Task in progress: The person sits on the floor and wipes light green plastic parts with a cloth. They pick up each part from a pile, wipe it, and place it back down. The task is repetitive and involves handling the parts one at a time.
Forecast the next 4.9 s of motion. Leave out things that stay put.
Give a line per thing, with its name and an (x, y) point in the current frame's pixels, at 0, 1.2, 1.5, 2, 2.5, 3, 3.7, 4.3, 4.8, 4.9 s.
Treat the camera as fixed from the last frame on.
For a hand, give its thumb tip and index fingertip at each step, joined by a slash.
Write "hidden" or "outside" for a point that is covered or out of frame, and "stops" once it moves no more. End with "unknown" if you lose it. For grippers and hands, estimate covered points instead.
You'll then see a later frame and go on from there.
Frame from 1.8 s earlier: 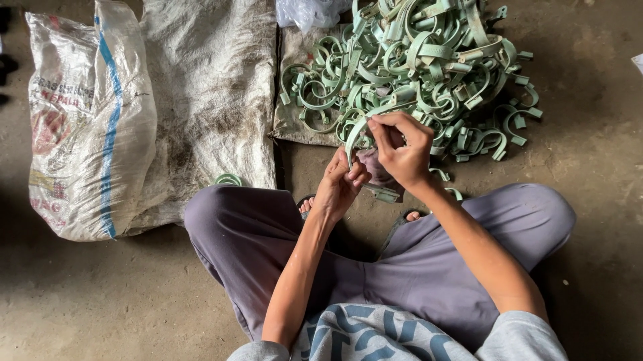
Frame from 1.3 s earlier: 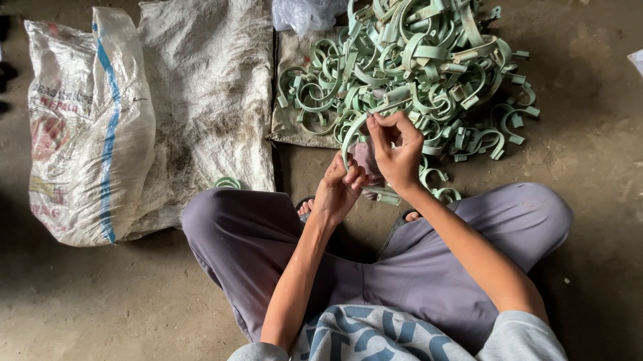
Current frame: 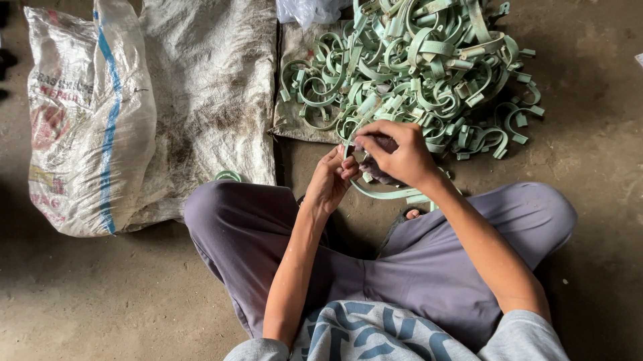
light green curved plastic part: (366, 192) (359, 186) (358, 180) (348, 186) (355, 192) (352, 184) (348, 178) (356, 181) (357, 191) (356, 192)
mauve wiping cloth: (378, 160) (392, 163) (379, 161) (375, 161) (380, 163) (375, 159) (369, 153) (384, 149) (384, 165) (380, 162)
left hand: (342, 145)/(346, 152) (346, 148)/(346, 155) (348, 150)/(359, 144) (335, 140)/(346, 149) (347, 146)/(355, 156) (352, 145)/(359, 155) (349, 145)/(354, 156) (352, 145)/(359, 157) (342, 143)/(355, 150) (343, 143)/(356, 152)
right hand: (358, 137)/(357, 135) (390, 117)/(389, 115) (378, 123)/(380, 120) (372, 121)/(379, 109) (375, 115)/(374, 116) (375, 122)/(375, 121) (368, 126)/(364, 125) (395, 100)/(391, 100) (368, 117)/(364, 117) (364, 117)/(362, 117)

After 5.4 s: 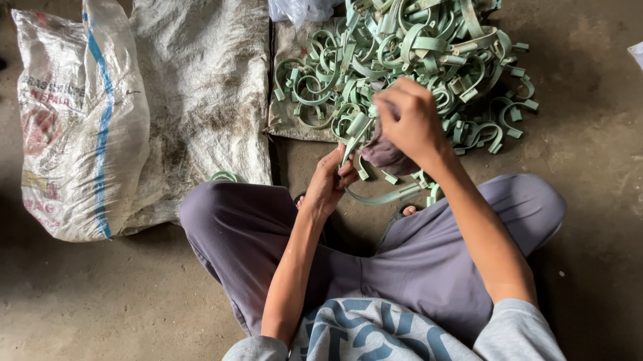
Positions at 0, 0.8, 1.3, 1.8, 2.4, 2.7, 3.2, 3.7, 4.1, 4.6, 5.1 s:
light green curved plastic part: (349, 192) (348, 206) (341, 202) (330, 195) (337, 196) (348, 202) (351, 207) stops
mauve wiping cloth: (386, 152) (373, 183) (366, 180) (366, 159) (369, 168) (361, 158) (366, 176) (363, 176) (361, 182) (367, 166) (365, 169)
left hand: (341, 143)/(351, 156) (335, 156)/(327, 177) (327, 141)/(325, 164) (327, 137)/(337, 143) (328, 141)/(333, 147) (333, 146)/(338, 150) (334, 145)/(339, 150) (336, 147)/(342, 152) stops
right hand: (377, 102)/(376, 102) (342, 152)/(339, 151) (348, 144)/(345, 143) (368, 124)/(365, 122) (362, 129)/(355, 125) (351, 137)/(351, 129) (350, 134)/(351, 128) (349, 132)/(351, 128) (345, 140)/(348, 136) (360, 126)/(362, 123) (360, 126)/(361, 124)

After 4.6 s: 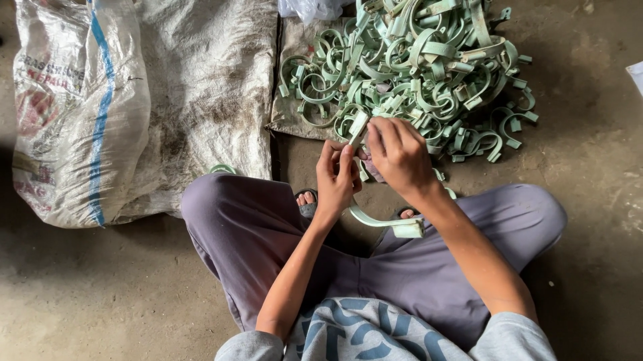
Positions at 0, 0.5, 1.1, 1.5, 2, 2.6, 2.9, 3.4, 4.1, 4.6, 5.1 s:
light green curved plastic part: (354, 209) (354, 208) (349, 215) (342, 202) (341, 209) (332, 171) (355, 180) (358, 196) (363, 203) (369, 201) (368, 199)
mauve wiping cloth: (374, 167) (371, 170) (418, 150) (404, 171) (363, 169) (381, 192) (383, 164) (392, 175) (389, 183) (384, 183) (383, 181)
left hand: (345, 146)/(351, 149) (344, 147)/(351, 150) (354, 152)/(354, 163) (343, 148)/(346, 154) (334, 146)/(339, 152) (282, 180)/(278, 173) (313, 141)/(319, 129) (363, 161)/(360, 155) (364, 160)/(361, 161) (366, 161)/(365, 161) (361, 159)/(366, 154)
right hand: (369, 127)/(371, 124) (369, 127)/(370, 125) (438, 100)/(438, 98) (399, 127)/(398, 121) (351, 146)/(350, 142) (368, 158)/(370, 136) (384, 148)/(377, 137) (403, 139)/(406, 128) (377, 139)/(376, 136) (378, 139)/(379, 137) (376, 141)/(381, 141)

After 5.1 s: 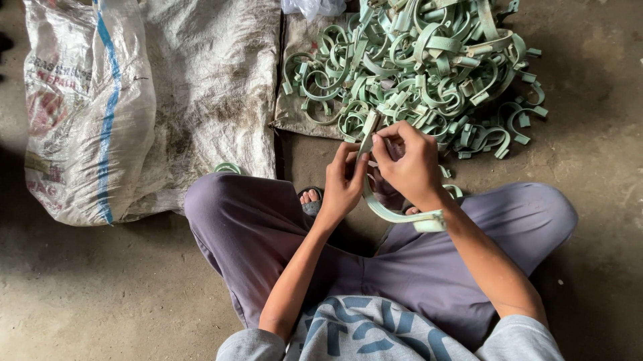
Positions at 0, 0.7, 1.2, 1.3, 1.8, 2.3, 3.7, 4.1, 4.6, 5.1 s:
light green curved plastic part: (369, 197) (360, 197) (353, 200) (353, 199) (355, 201) (346, 194) (347, 200) (354, 183) (336, 170) (307, 144)
mauve wiping cloth: (384, 178) (373, 172) (372, 179) (373, 179) (374, 179) (393, 170) (388, 158) (412, 178) (420, 141) (389, 189)
left hand: (361, 156)/(367, 150) (347, 149)/(353, 148) (343, 149)/(349, 151) (343, 151)/(349, 154) (342, 151)/(349, 152) (347, 148)/(356, 151) (352, 149)/(360, 154) (327, 141)/(333, 133) (302, 146)/(299, 126) (323, 156)/(319, 138)
right hand: (376, 137)/(381, 137) (361, 137)/(365, 138) (362, 145)/(363, 144) (365, 144)/(365, 145) (358, 146)/(361, 150) (396, 119)/(394, 125) (382, 123)/(381, 119) (439, 99)/(440, 95) (401, 139)/(391, 127) (369, 168)/(370, 146)

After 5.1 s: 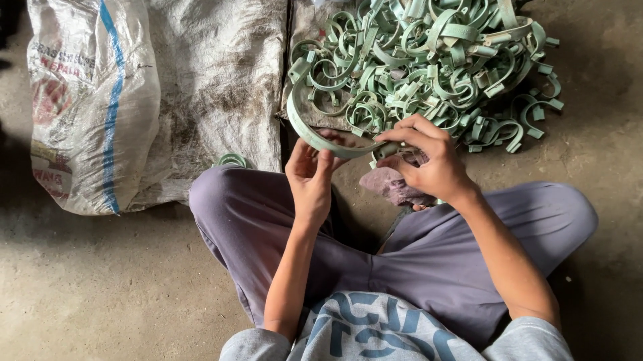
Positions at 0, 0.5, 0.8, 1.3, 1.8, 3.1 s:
light green curved plastic part: (311, 136) (333, 119) (333, 120) (360, 101) (376, 109) (289, 117)
mauve wiping cloth: (396, 183) (387, 182) (389, 178) (386, 170) (390, 177) (381, 149)
left hand: (328, 149)/(324, 129) (355, 153)/(348, 131) (351, 154)/(346, 130) (349, 156)/(357, 155) (356, 157)/(361, 158) (322, 150)/(324, 143)
right hand: (376, 162)/(377, 140) (362, 177)/(368, 159) (379, 170)/(389, 146) (374, 159)/(378, 143) (364, 173)/(361, 171) (365, 158)/(366, 156)

